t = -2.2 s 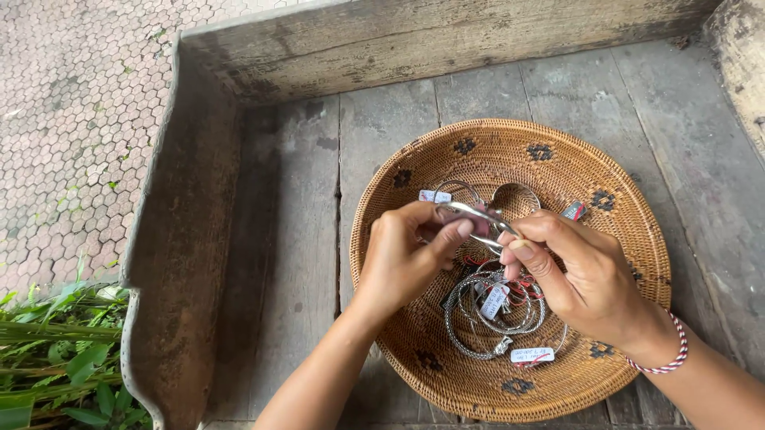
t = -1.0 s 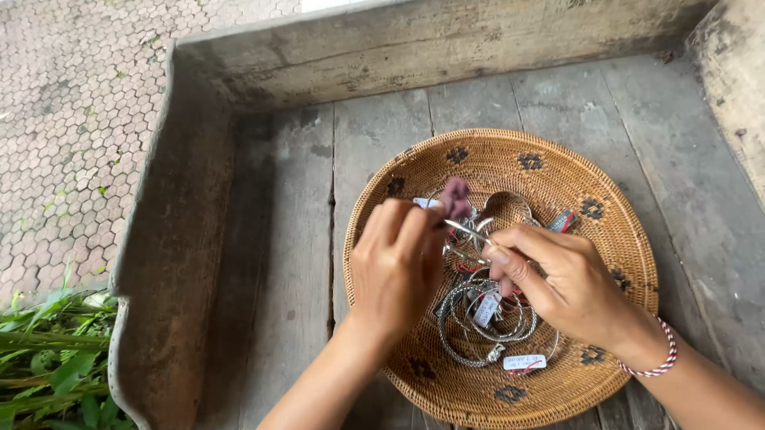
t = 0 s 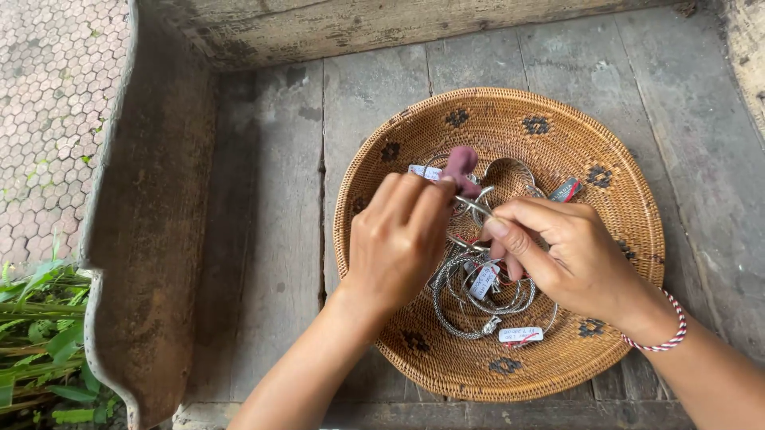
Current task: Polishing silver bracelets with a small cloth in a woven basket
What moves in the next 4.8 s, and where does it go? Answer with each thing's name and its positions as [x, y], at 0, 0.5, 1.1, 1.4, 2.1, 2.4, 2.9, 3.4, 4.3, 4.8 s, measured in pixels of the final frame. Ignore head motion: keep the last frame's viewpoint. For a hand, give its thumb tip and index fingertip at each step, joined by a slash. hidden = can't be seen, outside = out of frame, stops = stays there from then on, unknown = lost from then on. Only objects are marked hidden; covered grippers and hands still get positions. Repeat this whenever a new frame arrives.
smooth silver bangle with red string: [470, 223] [464, 200] [475, 187] [489, 180] [497, 188] [508, 184] [512, 193] [518, 201] [520, 205] [531, 194]
small purple polishing cloth: [459, 173] [443, 188] [450, 175] [460, 166] [479, 163] [465, 143] [488, 162] [470, 158] [507, 175] [539, 158]
left hand: [447, 190]/[444, 194] [452, 197]/[428, 208] [459, 180]/[432, 181] [472, 159]/[440, 177] [472, 169]/[469, 163] [461, 151]/[446, 149] [475, 172]/[483, 157] [452, 157]/[459, 143] [490, 187]/[488, 185] [537, 255]/[523, 166]
right hand: [493, 227]/[497, 254] [500, 221]/[495, 229] [516, 199]/[506, 218] [528, 183]/[517, 209] [524, 184]/[498, 143] [529, 177]/[508, 141] [525, 171]/[505, 145] [520, 173]/[491, 153] [511, 173]/[488, 161] [535, 158]/[509, 150]

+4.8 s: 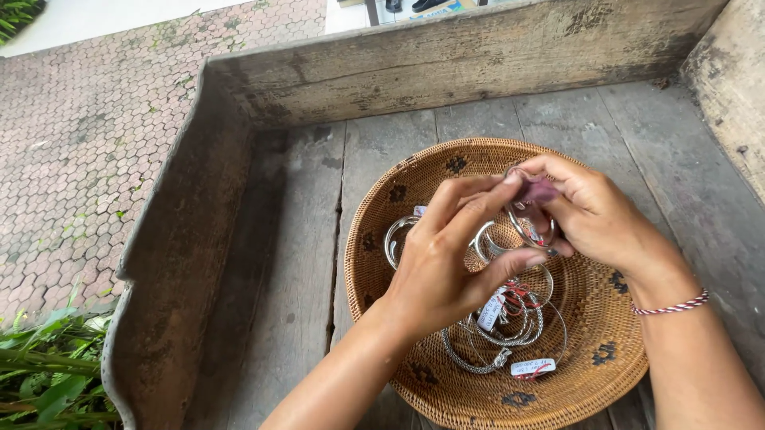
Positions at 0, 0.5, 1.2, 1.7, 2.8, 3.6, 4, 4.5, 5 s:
smooth silver bangle with red string: [530, 217] [512, 226] [502, 217] [501, 217] [514, 223] [510, 220] [506, 220] [516, 220] [509, 223]
small purple polishing cloth: [537, 192] [512, 196] [494, 201] [495, 189] [500, 209] [503, 214] [503, 190] [502, 218] [502, 199]
left hand: [537, 264]/[516, 180] [513, 232]/[500, 176] [516, 238]/[491, 176] [513, 242]/[483, 162] [499, 221]/[493, 192] [513, 240]/[494, 205] [518, 247]/[497, 169] [513, 236]/[489, 220] [514, 238]/[496, 170]
right hand: [533, 193]/[509, 186] [507, 205]/[506, 226] [517, 192]/[508, 201] [528, 200]/[492, 178] [490, 270]/[486, 212] [498, 269]/[498, 216] [499, 268]/[483, 197] [505, 268]/[502, 212] [496, 269]/[486, 203]

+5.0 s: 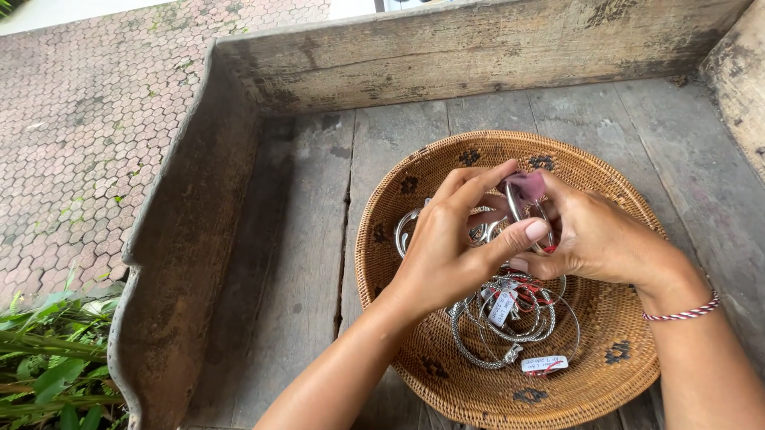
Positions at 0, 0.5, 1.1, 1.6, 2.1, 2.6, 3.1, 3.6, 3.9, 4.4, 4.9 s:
smooth silver bangle with red string: [528, 216] [530, 222] [542, 228] [550, 233] [535, 233] [536, 221] [537, 218] [542, 223] [540, 223] [538, 232] [545, 229]
small purple polishing cloth: [525, 191] [521, 204] [522, 213] [533, 214] [518, 206] [525, 197] [527, 202] [527, 203] [528, 204] [521, 215] [536, 225]
left hand: [538, 232]/[518, 161] [535, 231]/[515, 190] [533, 230]/[510, 210] [523, 215]/[528, 185] [500, 192]/[505, 191] [535, 244]/[515, 193] [537, 250]/[522, 175] [539, 250]/[521, 184] [537, 252]/[519, 189] [534, 243]/[524, 189] [540, 240]/[533, 199]
right hand: [511, 263]/[501, 196] [510, 268]/[508, 207] [527, 266]/[535, 217] [530, 260]/[519, 205] [521, 274]/[528, 222] [523, 262]/[518, 198] [535, 265]/[519, 217] [535, 269]/[520, 229] [534, 273]/[544, 257] [527, 273]/[542, 238] [550, 271]/[534, 219]

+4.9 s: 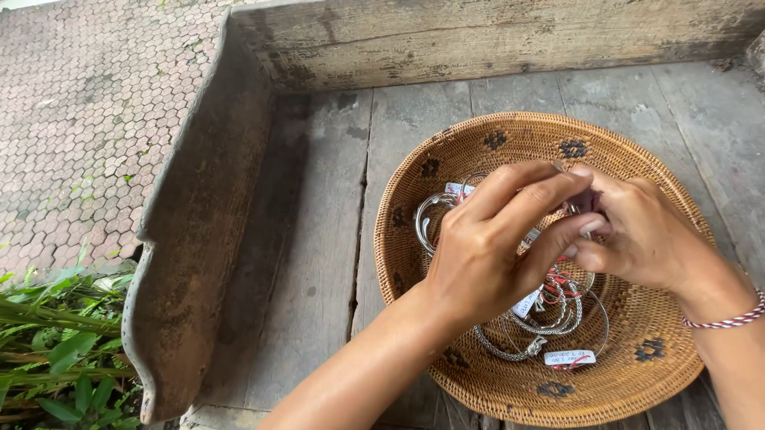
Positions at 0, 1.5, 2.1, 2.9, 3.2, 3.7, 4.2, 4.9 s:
smooth silver bangle with red string: [578, 215] [569, 212] [567, 211] [566, 215] [566, 214] [560, 212] [571, 214] [572, 214]
small purple polishing cloth: [583, 207] [568, 191] [571, 188] [560, 193] [553, 195] [547, 195] [550, 196] [560, 193]
left hand: [587, 224]/[581, 179] [582, 221]/[569, 171] [580, 220]/[565, 168] [580, 221]/[567, 190] [580, 213]/[567, 171] [575, 215]/[558, 169] [580, 215]/[565, 166] [584, 217]/[574, 167]
right hand: [586, 259]/[565, 205] [561, 248]/[565, 213] [563, 253]/[585, 257] [556, 248]/[575, 224] [560, 245]/[575, 233] [560, 252]/[580, 239] [562, 246]/[574, 223] [562, 247]/[580, 226]

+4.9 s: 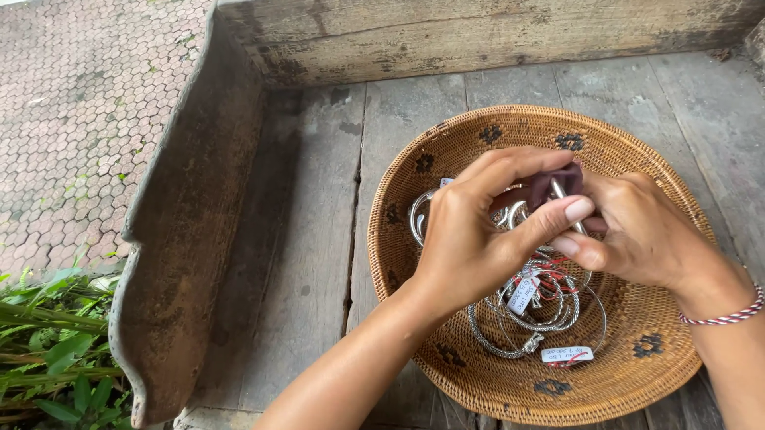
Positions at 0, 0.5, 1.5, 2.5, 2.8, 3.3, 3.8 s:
smooth silver bangle with red string: [568, 208] [566, 213] [567, 205] [571, 206] [550, 213] [564, 205] [555, 208]
small purple polishing cloth: [555, 186] [551, 183] [550, 186] [563, 178] [529, 190] [546, 188] [543, 181]
left hand: [579, 211]/[569, 159] [572, 213]/[559, 177] [574, 205]/[564, 154] [562, 198]/[566, 166] [565, 203]/[553, 168] [569, 205]/[563, 157] [566, 202]/[555, 158]
right hand: [558, 242]/[576, 220] [550, 240]/[552, 189] [555, 238]/[584, 224] [557, 228]/[594, 231] [542, 254]/[595, 245] [550, 238]/[575, 211] [542, 237]/[569, 219]

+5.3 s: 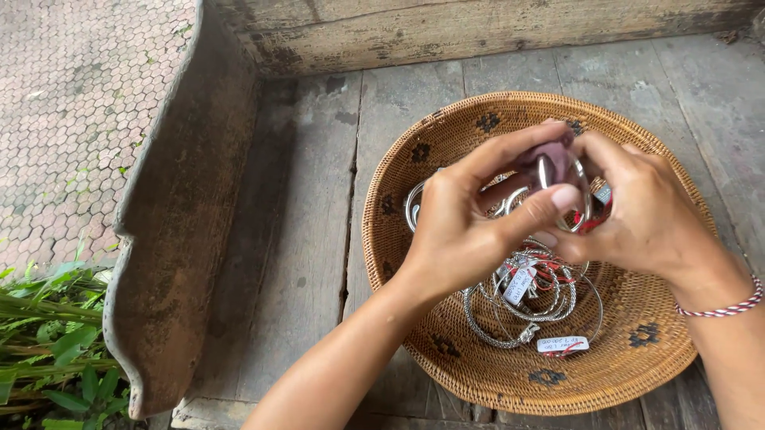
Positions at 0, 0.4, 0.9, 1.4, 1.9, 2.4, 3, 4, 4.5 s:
smooth silver bangle with red string: [564, 191] [586, 163] [595, 162] [565, 178] [546, 202] [546, 201] [548, 206] [556, 203] [562, 192]
small purple polishing cloth: [546, 164] [531, 160] [530, 168] [515, 172] [535, 192] [539, 190] [536, 199] [546, 178] [526, 181]
left hand: [569, 199]/[563, 127] [533, 164]/[525, 148] [527, 160]/[517, 156] [515, 161]/[508, 157] [526, 177]/[537, 166] [533, 174]/[527, 178] [540, 187]/[538, 178] [551, 186]/[547, 156] [515, 166]/[512, 179]
right hand: [543, 235]/[566, 171] [546, 224]/[605, 103] [584, 223]/[595, 108] [581, 200]/[528, 143] [561, 214]/[523, 219] [560, 208]/[533, 224] [559, 205]/[534, 226] [567, 187]/[539, 215] [576, 183]/[544, 186]

